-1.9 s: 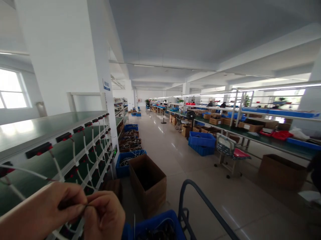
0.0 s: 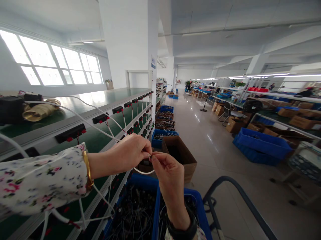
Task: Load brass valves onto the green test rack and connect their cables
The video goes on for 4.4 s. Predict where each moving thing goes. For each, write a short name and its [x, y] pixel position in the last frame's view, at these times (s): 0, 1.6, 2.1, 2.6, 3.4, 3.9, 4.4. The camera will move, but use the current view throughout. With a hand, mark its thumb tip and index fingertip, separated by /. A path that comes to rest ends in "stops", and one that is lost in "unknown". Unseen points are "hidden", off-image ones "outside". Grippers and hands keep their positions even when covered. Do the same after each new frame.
white valve cable: [136, 170] [119, 165] [102, 148] stops
white valve cable: [111, 119] [111, 119] [111, 119] [111, 119] [134, 123] [132, 130] [157, 124]
left hand: [148, 154]/[148, 159] [119, 122]/[113, 112] outside/[6, 101] unknown

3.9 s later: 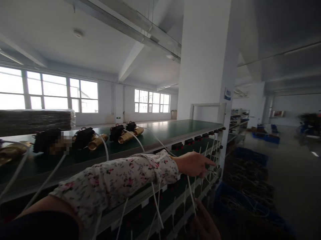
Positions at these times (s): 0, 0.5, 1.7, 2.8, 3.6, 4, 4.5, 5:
white valve cable: [190, 185] [236, 206] [207, 192] [210, 190] [210, 190] [208, 191] [207, 193] [204, 194]
left hand: [202, 169]/[213, 166] [207, 170]/[215, 172] [216, 179]/[212, 181] [218, 172]/[216, 174] [216, 177]/[216, 178] [216, 177]/[215, 178] stops
right hand: [195, 215]/[194, 204] outside [217, 180]/[215, 180] [227, 175]/[224, 174] [222, 178]/[218, 177] [220, 177]/[217, 177] stops

